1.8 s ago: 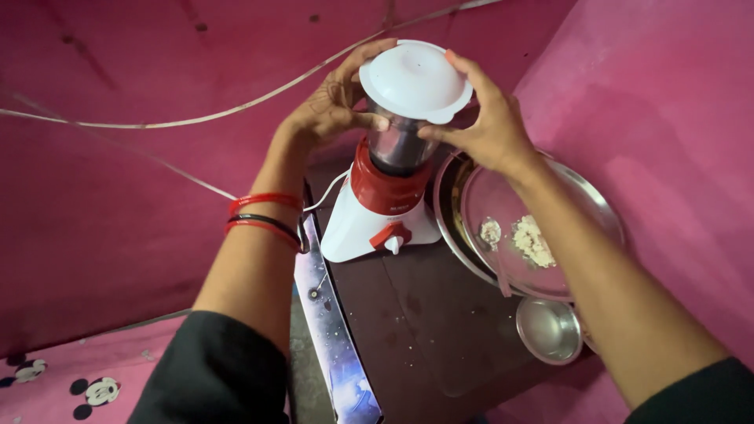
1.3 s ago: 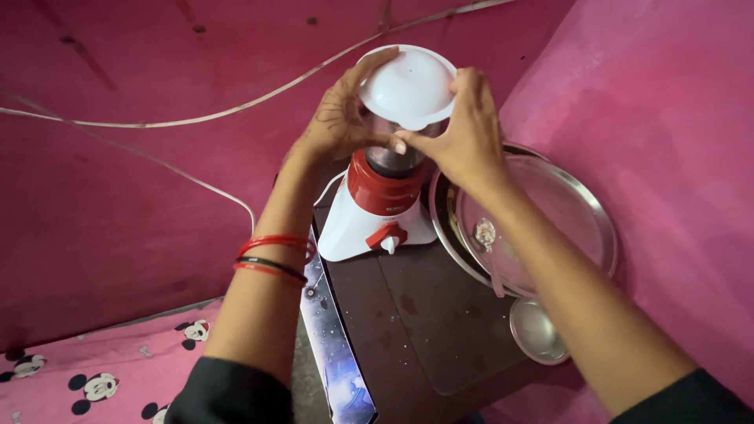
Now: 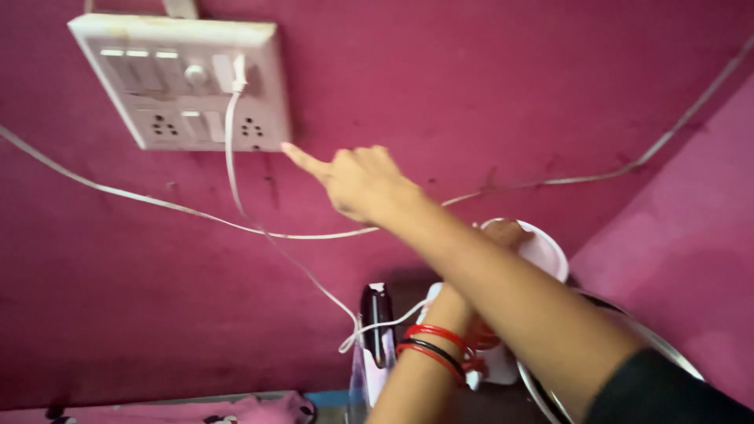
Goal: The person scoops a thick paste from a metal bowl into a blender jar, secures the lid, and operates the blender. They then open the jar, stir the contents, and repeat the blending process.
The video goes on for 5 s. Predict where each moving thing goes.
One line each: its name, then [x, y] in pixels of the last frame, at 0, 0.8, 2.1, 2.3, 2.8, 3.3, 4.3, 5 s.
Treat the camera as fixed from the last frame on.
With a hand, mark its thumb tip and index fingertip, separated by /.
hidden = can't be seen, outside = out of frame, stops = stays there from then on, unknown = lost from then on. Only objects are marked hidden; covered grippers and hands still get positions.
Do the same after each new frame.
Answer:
white jar lid: [530, 252] [532, 244] [545, 268] stops
left hand: [532, 258]/[528, 231] [528, 266]/[526, 207] [536, 290]/[533, 240] [534, 289]/[532, 242] [533, 294]/[532, 240] [529, 288]/[531, 228] [533, 286]/[532, 234] [534, 284]/[534, 228]
right hand: [348, 183]/[293, 147] [293, 158]/[301, 158] [476, 383]/[466, 400] [476, 380]/[465, 396] [472, 388]/[463, 396] stops

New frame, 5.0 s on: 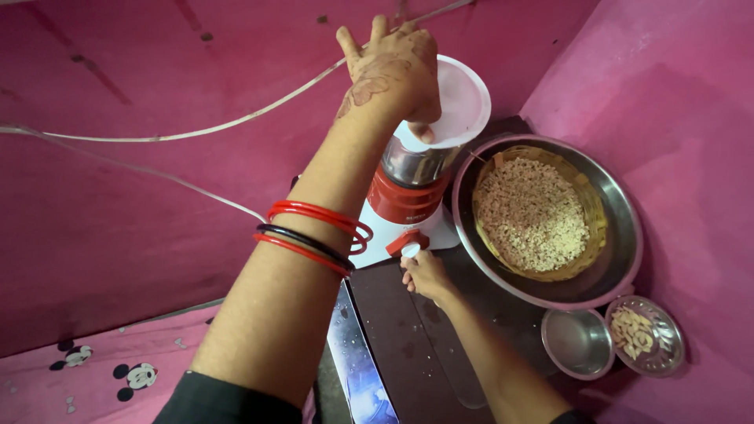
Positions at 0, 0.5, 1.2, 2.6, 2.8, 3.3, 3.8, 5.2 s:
left hand: [427, 132]/[423, 54] [431, 128]/[426, 53] [426, 126]/[422, 49] [423, 128]/[425, 68] [426, 131]/[426, 66] [428, 138]/[424, 71] [430, 140]/[431, 63] [431, 133]/[417, 87]

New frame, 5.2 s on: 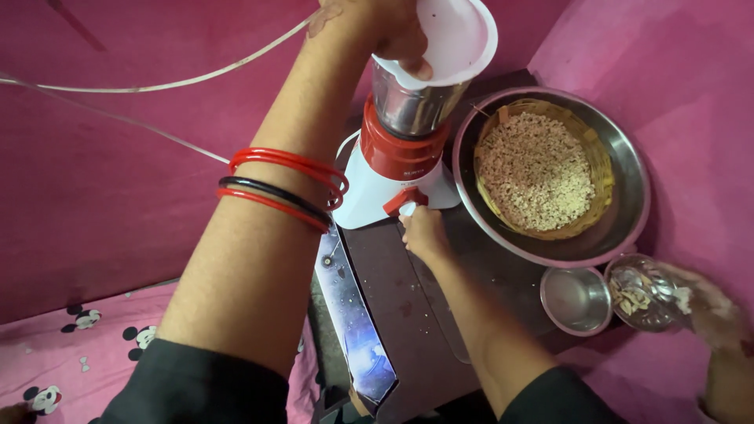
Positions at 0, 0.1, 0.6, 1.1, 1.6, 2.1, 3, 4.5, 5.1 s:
steel blender jar: [415, 101] [415, 102] [411, 103] [410, 105] [407, 104] [407, 105] [407, 106] [379, 89] hidden
white jar lid: [441, 35] [442, 34] [434, 36] [432, 37] [429, 37] [429, 39] [431, 38] [403, 14] [399, 15]
white blender knob: [408, 210] [409, 209] [406, 211] [407, 212] [405, 213] [404, 214] [405, 212] [389, 199] [389, 199]
left hand: [423, 72]/[408, 20] [424, 69]/[405, 22] [420, 76]/[417, 4] [420, 81]/outside [414, 83]/outside [413, 82]/[417, 6] [415, 82]/outside [400, 66]/outside [415, 54]/outside
right hand: [402, 217]/[407, 225] [405, 212]/[408, 213] [401, 218]/[408, 225] [405, 213]/[404, 230] [407, 213]/[401, 231] [402, 211]/[398, 232] [402, 218]/[399, 228] [364, 189]/[383, 196] outside

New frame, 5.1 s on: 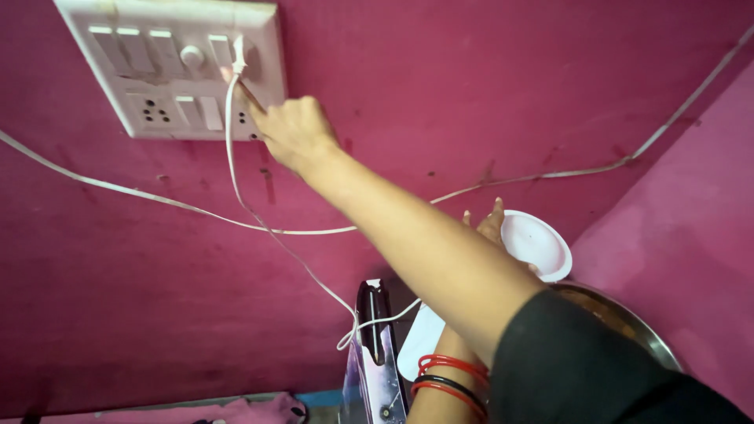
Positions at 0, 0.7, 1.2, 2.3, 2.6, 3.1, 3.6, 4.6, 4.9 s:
steel blender jar: hidden hidden [509, 286] outside outside [511, 418] [511, 423] [515, 420] [508, 418]
white jar lid: [530, 246] [531, 249] [535, 246] outside outside outside outside outside outside
left hand: [540, 274]/[494, 204] [539, 269]/[499, 207] [515, 295]/[475, 212] outside/[465, 406] outside/[484, 398] outside/[477, 393] outside/[482, 392] outside/[487, 391] outside/[472, 381]
right hand: [277, 123]/[238, 69] [273, 176]/[243, 127] [543, 277]/[588, 218] outside/[519, 416] outside/[517, 417] outside/[509, 416] outside outside outside

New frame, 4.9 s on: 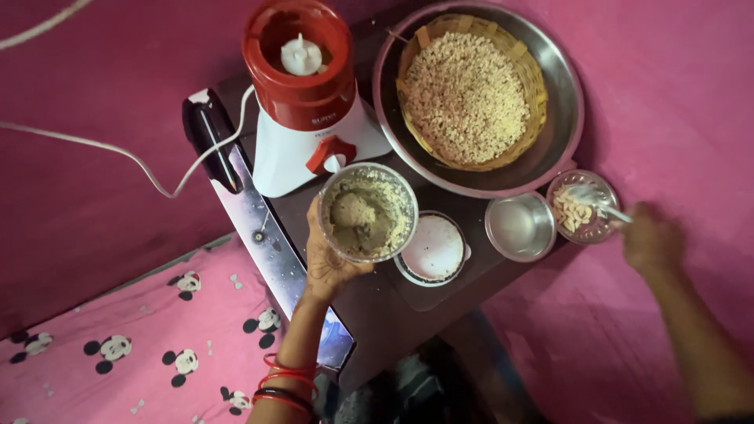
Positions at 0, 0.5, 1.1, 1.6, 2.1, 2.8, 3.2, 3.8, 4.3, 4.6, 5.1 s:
steel blender jar: [368, 213] [371, 217] [363, 231] [366, 243] [377, 252] [353, 240] [367, 227] [375, 242] [392, 247] [393, 249] [393, 256]
metal spoon: [606, 208] [394, 211] [396, 226] [414, 252] [407, 255] [362, 227] [368, 232] [377, 242] [399, 251] [410, 253] [394, 294]
left hand: [349, 233]/[331, 191] [349, 233]/[340, 181] [375, 291]/[333, 197] [357, 265]/[318, 213] [391, 271]/[325, 246] [367, 304]/[291, 225] [382, 282]/[330, 199] [389, 285]/[336, 211] [396, 284]/[350, 219] [396, 278]/[351, 226] [399, 281]/[347, 236]
right hand: [631, 228]/[640, 223] [437, 210]/[429, 199] [420, 228]/[429, 232] [460, 251]/[448, 240] [434, 258]/[454, 264] [388, 219]/[401, 213] [381, 236]/[363, 224] [406, 218]/[374, 211] [431, 250]/[409, 229] [445, 253]/[428, 241] [413, 291]/[413, 301]

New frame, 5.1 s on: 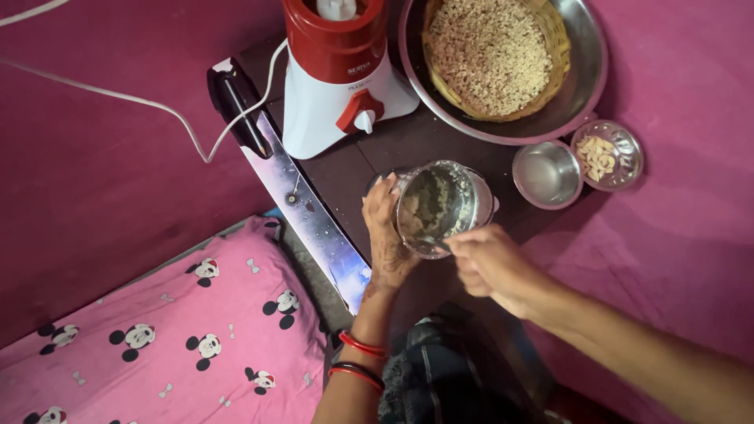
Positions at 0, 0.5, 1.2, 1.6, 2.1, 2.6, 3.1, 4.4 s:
steel blender jar: [438, 208] [419, 198] [416, 197] [427, 197] [436, 197] [441, 208] [452, 218] [427, 206]
metal spoon: [443, 245] [461, 186] [439, 178] [437, 191] [435, 207] [446, 211] [448, 234] [454, 185]
left hand: [444, 236]/[395, 190] [429, 244]/[376, 173] [412, 243]/[377, 158] [422, 243]/[404, 162] [422, 241]/[414, 159] [434, 239]/[412, 174] [446, 239]/[415, 192] [433, 236]/[392, 178]
right hand: [456, 246]/[457, 255] [487, 214]/[466, 192] [473, 198]/[455, 173] [431, 193]/[417, 172] [468, 221]/[432, 212] [473, 214]/[461, 189] [453, 232]/[455, 240] [488, 212]/[464, 185]

